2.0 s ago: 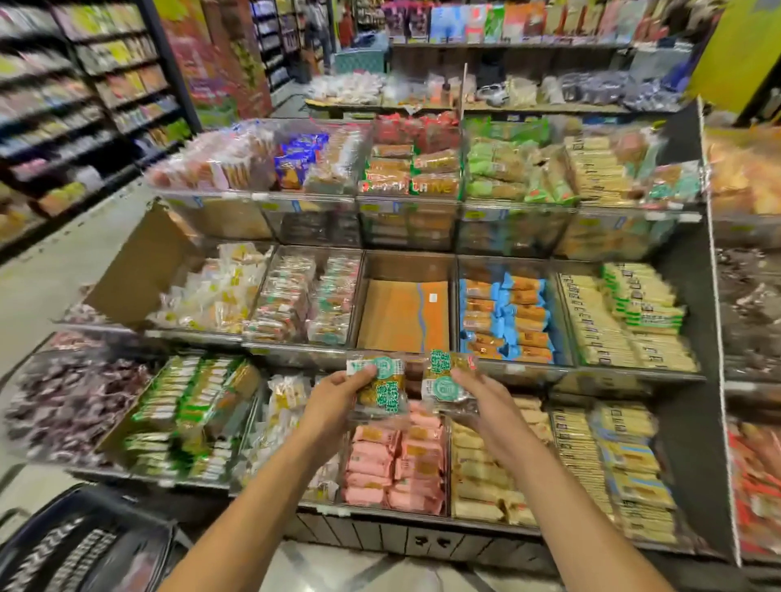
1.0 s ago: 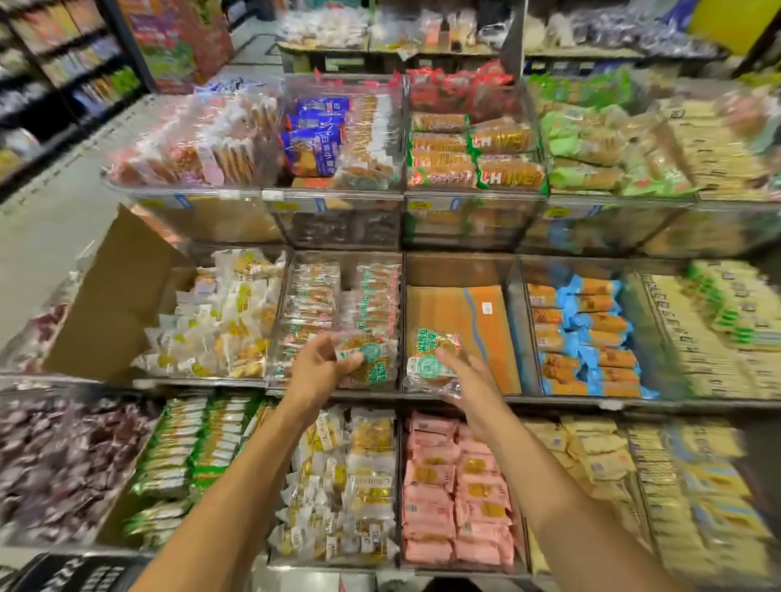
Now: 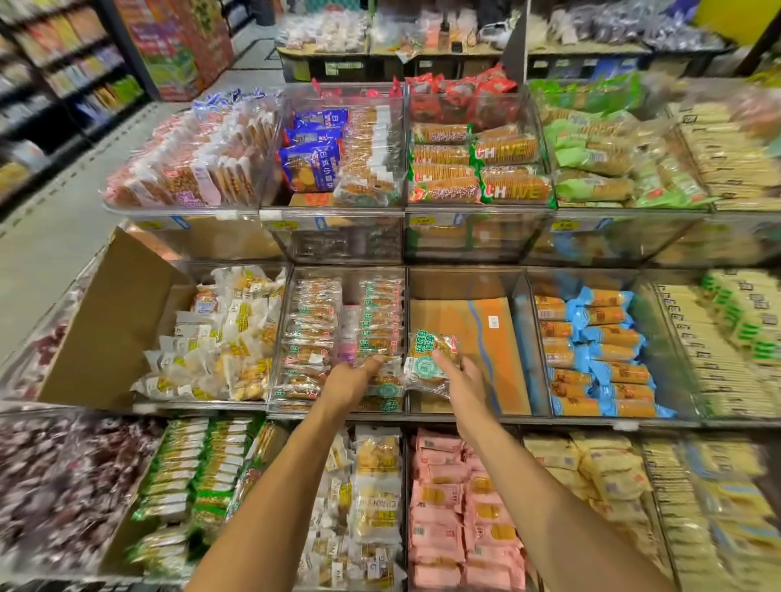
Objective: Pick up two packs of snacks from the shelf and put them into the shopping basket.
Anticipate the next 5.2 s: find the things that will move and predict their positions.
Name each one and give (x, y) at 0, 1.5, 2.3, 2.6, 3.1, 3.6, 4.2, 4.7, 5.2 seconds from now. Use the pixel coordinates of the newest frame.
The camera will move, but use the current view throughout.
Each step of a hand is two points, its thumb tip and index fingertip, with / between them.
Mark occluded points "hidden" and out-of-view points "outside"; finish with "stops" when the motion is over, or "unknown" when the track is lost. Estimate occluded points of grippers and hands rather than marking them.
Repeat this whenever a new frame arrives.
green-label snack pack: (382, 372) (379, 365) (379, 360) (379, 342) (383, 337) (381, 340) (381, 340) (381, 340) hidden
green-label snack pack: (431, 361) (437, 359) (433, 363) (434, 364) (434, 364) (436, 360) (431, 363) (419, 347) (384, 325)
left hand: (380, 354)/(365, 372) (393, 360)/(358, 347) (393, 371)/(373, 356) (379, 336)/(352, 342) (378, 334)/(361, 349) (381, 336)/(352, 325) (306, 351)/(272, 334) (313, 367)/(297, 345) (320, 357)/(305, 329)
right hand: (434, 346)/(446, 344) (448, 347)/(453, 347) (438, 347)/(451, 347) (440, 347)/(451, 347) (438, 352)/(448, 351) (437, 346)/(443, 348) (436, 347)/(449, 350) (423, 334)/(429, 334) (382, 321)/(400, 326)

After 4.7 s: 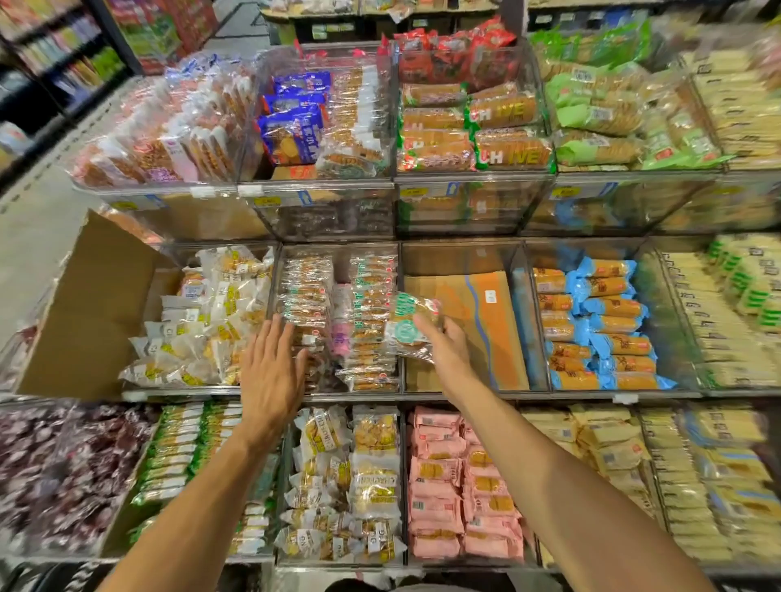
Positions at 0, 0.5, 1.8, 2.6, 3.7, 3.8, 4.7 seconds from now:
green-label snack pack: (411, 325) (374, 303) (296, 251) (294, 249) hidden hidden hidden
left hand: (303, 349)/(285, 327) (310, 339)/(293, 310) (301, 338)/(290, 312) (298, 326)/(289, 305) outside outside outside
right hand: (415, 312)/(422, 311) (371, 300)/(392, 304) (290, 253)/(309, 247) (304, 247)/(330, 242) outside outside outside

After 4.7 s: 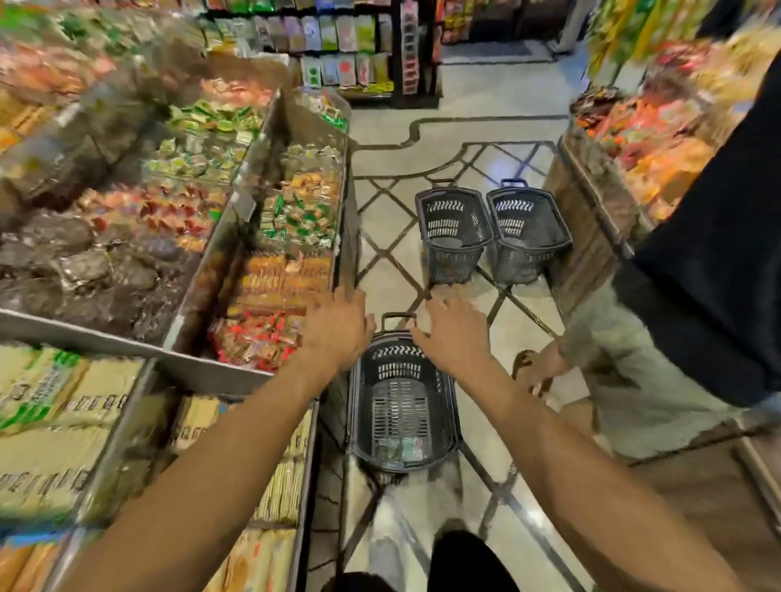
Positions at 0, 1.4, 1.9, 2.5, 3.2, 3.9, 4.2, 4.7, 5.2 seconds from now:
green-label snack pack: (387, 449) (387, 449) (389, 448) (391, 443) (389, 369) (313, 334) (196, 450) outside hidden
green-label snack pack: (414, 449) (414, 449) (409, 447) (412, 435) (439, 351) (372, 282) (264, 355) outside hidden
left hand: (370, 314)/(357, 298) (392, 438)/(386, 435) (394, 444)/(381, 443) (396, 440)/(384, 436) (397, 365)/(390, 361) (324, 322)/(310, 327) (207, 438)/(203, 436) outside unknown
right hand: (410, 327)/(431, 312) (414, 438)/(422, 425) (408, 445)/(426, 445) (409, 439)/(415, 435) (435, 358)/(436, 358) (364, 275)/(362, 280) (249, 349)/(258, 333) outside unknown

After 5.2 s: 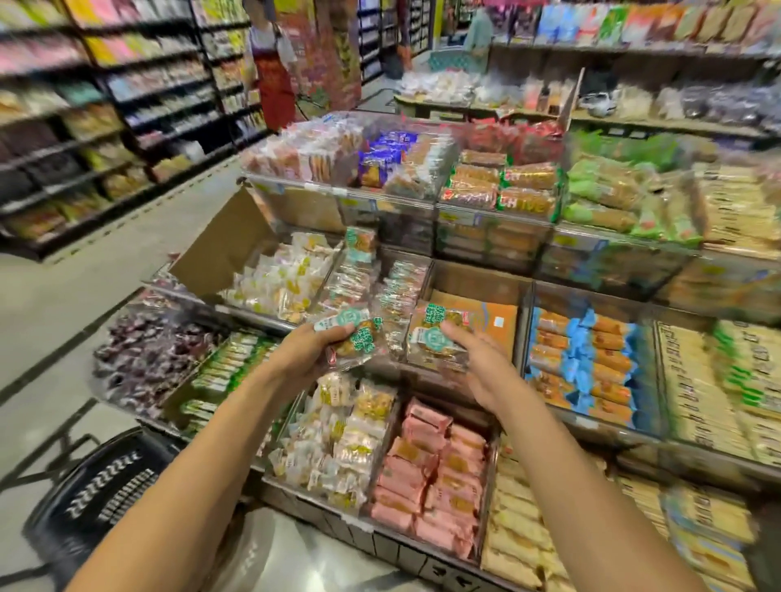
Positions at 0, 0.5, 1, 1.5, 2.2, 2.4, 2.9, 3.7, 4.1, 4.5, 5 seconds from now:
green-label snack pack: (350, 337) (343, 277) (327, 288) (329, 298) (326, 293) (325, 292) (321, 287) (328, 289) (331, 258) (343, 263) (347, 258)
green-label snack pack: (439, 336) (410, 281) (385, 274) (371, 251) (355, 247) (357, 246) (351, 246) stops
left hand: (359, 332)/(357, 342) (345, 276)/(349, 285) (324, 281)/(329, 288) (328, 289)/(326, 297) (327, 281)/(322, 282) (327, 284)/(321, 285) (324, 279)/(315, 279) (326, 279)/(320, 281) (330, 265)/(327, 254) (346, 265)/(335, 247) (350, 268)/(336, 221)
right hand: (437, 326)/(442, 327) (406, 278)/(409, 281) (386, 270)/(408, 275) (374, 257)/(384, 249) (357, 256)/(383, 233) (364, 258)/(381, 244) (357, 255)/(368, 258) (347, 287)/(350, 282) (356, 244)/(358, 235) (373, 249)/(388, 248) (366, 231)/(376, 233)

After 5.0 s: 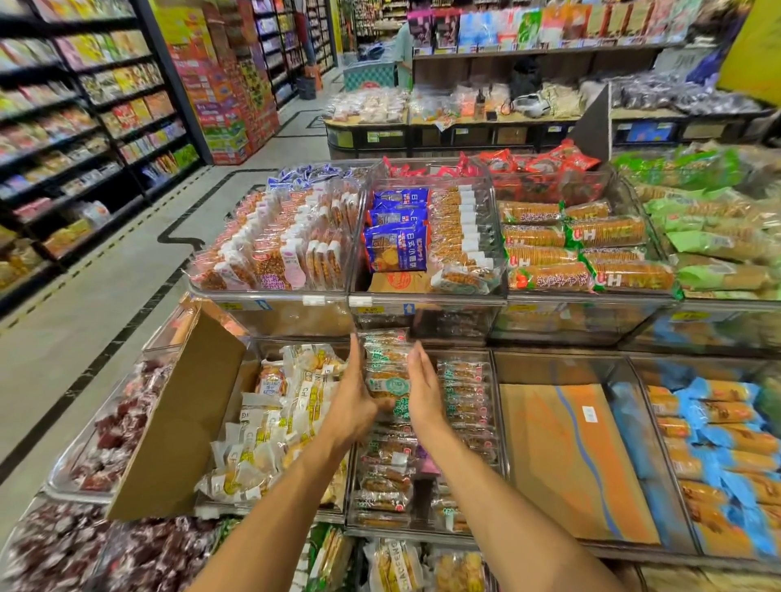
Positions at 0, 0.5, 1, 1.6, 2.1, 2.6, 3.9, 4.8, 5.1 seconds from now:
left hand: (396, 405)/(354, 335) (386, 413)/(363, 340) (386, 413)/(373, 351) (358, 401)/(336, 357) outside/(181, 579) outside outside outside outside
right hand: (411, 349)/(414, 338) (411, 357)/(412, 341) (415, 351)/(412, 340) (420, 369)/(432, 351) (334, 486)/(339, 437) outside outside outside outside

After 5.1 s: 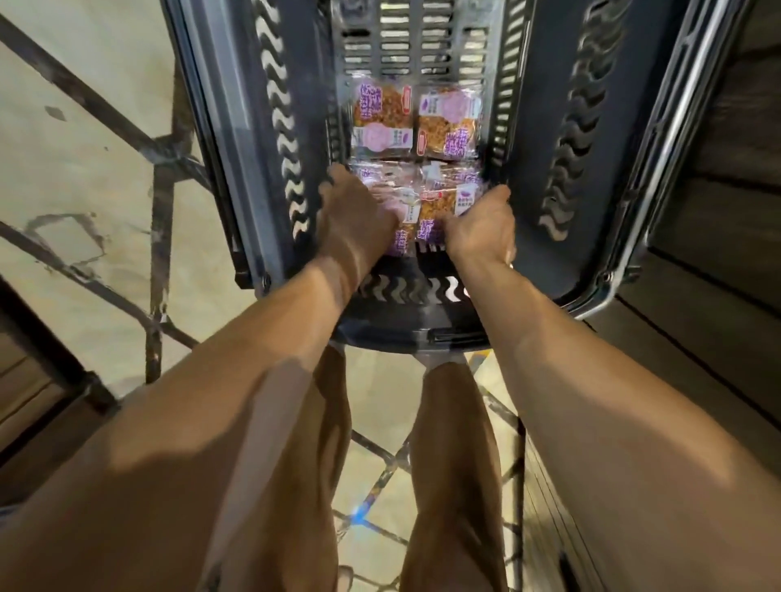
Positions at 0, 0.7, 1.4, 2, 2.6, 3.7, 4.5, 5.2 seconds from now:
left hand: (387, 210)/(343, 181) (399, 234)/(370, 218) unknown
right hand: (441, 211)/(486, 202) (441, 217)/(465, 205) unknown

